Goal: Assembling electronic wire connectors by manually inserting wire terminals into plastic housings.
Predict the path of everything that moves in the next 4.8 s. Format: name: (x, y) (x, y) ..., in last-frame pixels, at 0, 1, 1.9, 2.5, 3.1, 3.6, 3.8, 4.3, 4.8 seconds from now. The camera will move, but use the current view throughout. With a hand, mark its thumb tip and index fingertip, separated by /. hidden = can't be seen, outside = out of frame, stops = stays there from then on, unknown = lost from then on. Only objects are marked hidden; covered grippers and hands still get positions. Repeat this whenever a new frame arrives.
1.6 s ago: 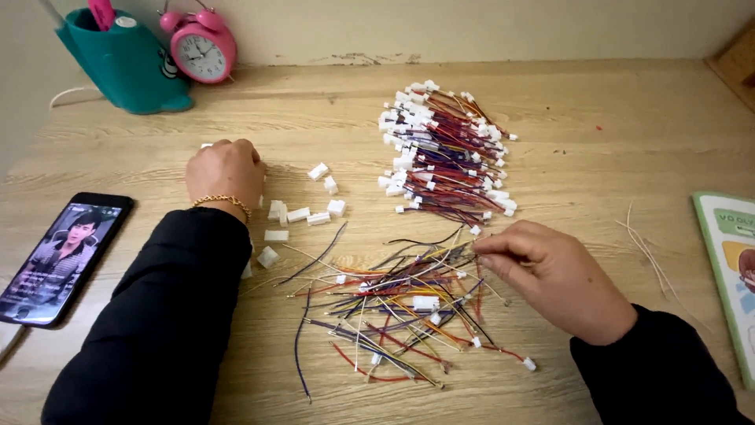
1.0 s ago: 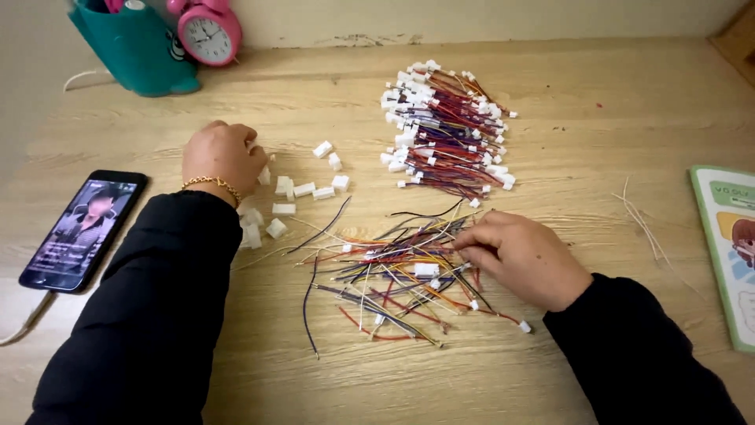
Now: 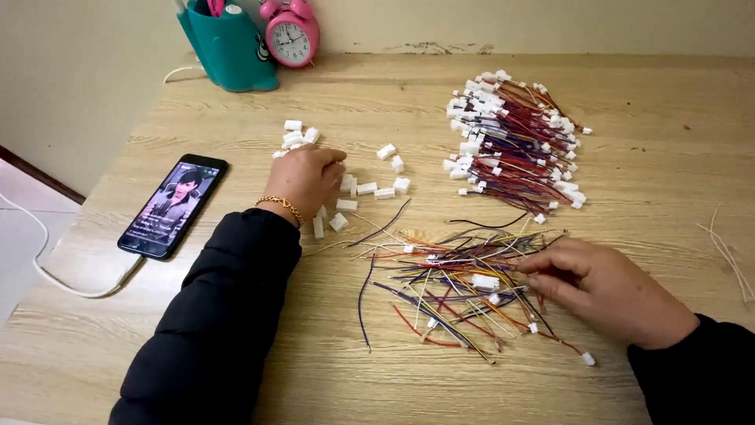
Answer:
small white plastic connector housing: hidden hidden (452, 231) (450, 235) (451, 235) (451, 234) (448, 233) (449, 234) (472, 250)
thin yellow wire with metal terminals: hidden hidden hidden hidden hidden hidden hidden (521, 294) (518, 269)
left hand: (338, 165)/(343, 156) (333, 156)/(338, 155) (456, 235)/(458, 229) (450, 238)/(454, 233) (450, 237)/(453, 234) (449, 237)/(454, 232) (446, 235)/(455, 233) (447, 235)/(455, 234) (469, 257)/(474, 256)
right hand: (532, 283)/(518, 268) (535, 284)/(523, 281) (525, 345)/(533, 320) (551, 312)/(542, 306) (505, 348)/(526, 330) (548, 325)/(555, 327) (583, 316)/(583, 322) (550, 319)/(555, 325) (564, 290)/(564, 301)

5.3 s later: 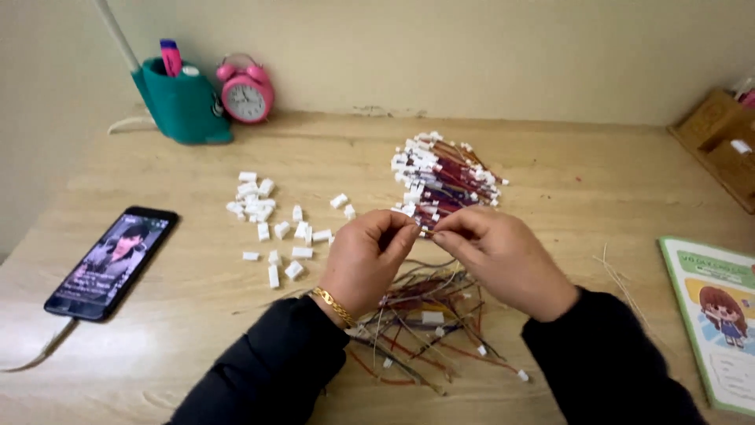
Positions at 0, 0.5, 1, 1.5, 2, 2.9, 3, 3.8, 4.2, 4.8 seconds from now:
small white plastic connector housing: (419, 229) (417, 238) (416, 238) (422, 251) (425, 251) (426, 253) stops
thin yellow wire with metal terminals: (429, 233) (429, 243) (437, 245) (442, 261) stops
left hand: (415, 230)/(416, 229) (415, 239)/(420, 243) (412, 243)/(414, 229) (416, 250)/(424, 241) (419, 249)/(429, 246) (418, 255)/(428, 252) (417, 254)/(427, 253) (419, 257)/(427, 253) stops
right hand: (438, 236)/(434, 233) (439, 243)/(434, 244) (456, 251)/(450, 255) (454, 260)/(452, 263) (459, 257)/(457, 258) (460, 260)/(465, 267) (460, 261)/(466, 269) (462, 262)/(466, 270) (460, 265)/(467, 271) (458, 266)/(461, 272)

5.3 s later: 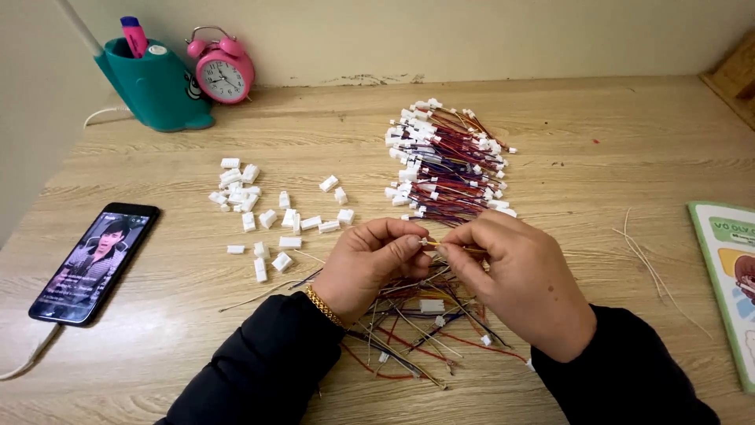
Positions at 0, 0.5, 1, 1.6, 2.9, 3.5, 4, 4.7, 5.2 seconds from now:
right hand: (448, 250)/(447, 251) (448, 246)/(450, 260) (447, 241)/(457, 257) (455, 243)/(453, 250) (455, 253)/(459, 259) stops

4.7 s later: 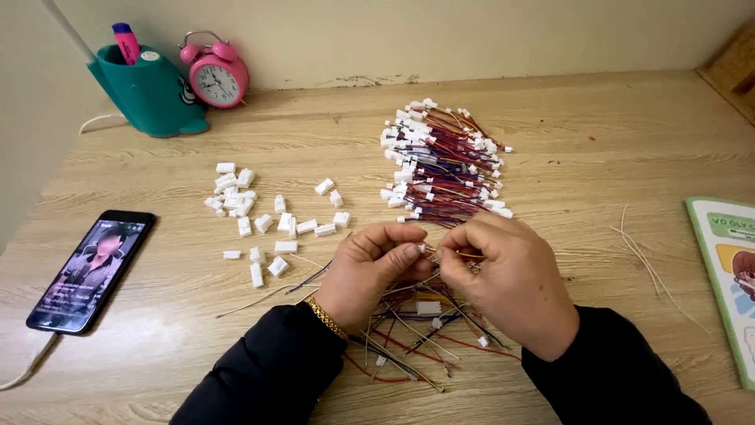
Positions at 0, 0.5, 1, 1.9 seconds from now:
left hand: (417, 251)/(424, 236) (416, 250)/(423, 250) (419, 251)/(426, 254) (418, 250)/(421, 259)

